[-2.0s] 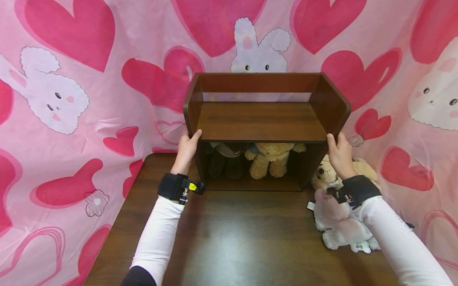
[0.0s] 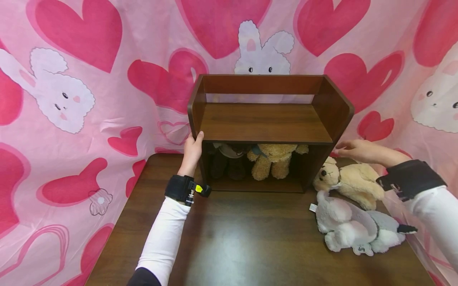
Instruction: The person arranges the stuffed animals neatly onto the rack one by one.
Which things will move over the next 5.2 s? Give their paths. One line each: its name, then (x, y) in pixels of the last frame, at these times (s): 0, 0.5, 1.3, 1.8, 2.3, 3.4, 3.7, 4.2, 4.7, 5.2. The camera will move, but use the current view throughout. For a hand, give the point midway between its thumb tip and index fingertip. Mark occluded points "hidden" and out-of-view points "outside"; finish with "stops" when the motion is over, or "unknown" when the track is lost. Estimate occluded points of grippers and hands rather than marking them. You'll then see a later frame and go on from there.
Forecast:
right hand: (337, 153) (340, 161) (340, 165) unknown

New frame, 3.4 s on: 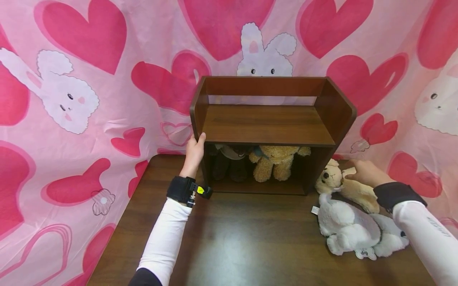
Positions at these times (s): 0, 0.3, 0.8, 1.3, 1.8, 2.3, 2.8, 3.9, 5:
cream plush puppy: (351, 188) (351, 188) (351, 188) (351, 188) (351, 188) (351, 188) (335, 180) stops
right hand: (345, 171) (347, 169) (348, 168) (347, 171) (345, 178) (343, 178) (343, 179) (342, 187) (346, 188)

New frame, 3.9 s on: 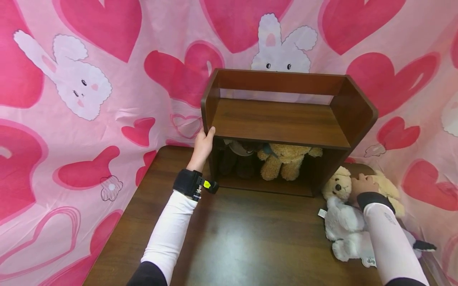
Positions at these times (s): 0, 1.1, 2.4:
cream plush puppy: (353, 188) (355, 187) (372, 178)
right hand: (353, 192) (357, 192) (368, 190)

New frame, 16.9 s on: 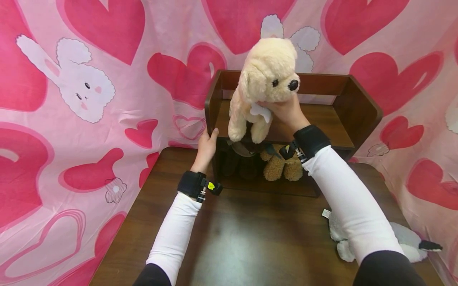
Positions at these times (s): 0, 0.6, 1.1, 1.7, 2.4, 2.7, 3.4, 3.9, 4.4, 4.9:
cream plush puppy: (259, 91) (253, 89) (251, 89) (250, 88) stops
right hand: (264, 90) (254, 85) (253, 85) (250, 87) (252, 82) (256, 82) (263, 96) (260, 108) (260, 129) (265, 144)

